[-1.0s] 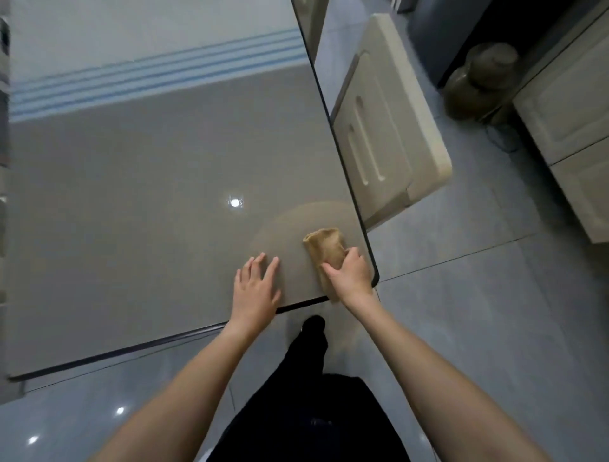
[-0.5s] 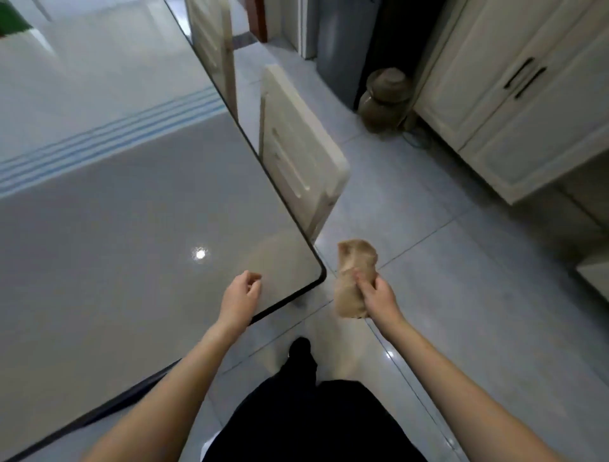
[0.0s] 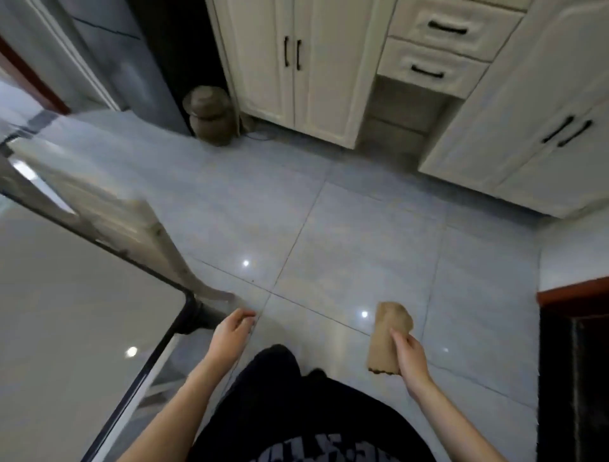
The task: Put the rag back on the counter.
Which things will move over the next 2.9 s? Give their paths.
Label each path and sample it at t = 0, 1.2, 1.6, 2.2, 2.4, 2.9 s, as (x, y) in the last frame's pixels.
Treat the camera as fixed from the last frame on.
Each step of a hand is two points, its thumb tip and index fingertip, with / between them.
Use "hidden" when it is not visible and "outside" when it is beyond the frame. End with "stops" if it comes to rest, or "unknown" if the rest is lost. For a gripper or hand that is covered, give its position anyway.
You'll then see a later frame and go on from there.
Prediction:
tan folded rag: (388, 337) (437, 142) (438, 33) outside outside outside
left hand: (253, 320)/(258, 319) (331, 125)/(338, 126) (360, 47)/(365, 47) outside outside outside
right hand: (388, 330)/(383, 336) (441, 131)/(438, 138) (439, 25)/(436, 31) outside outside outside

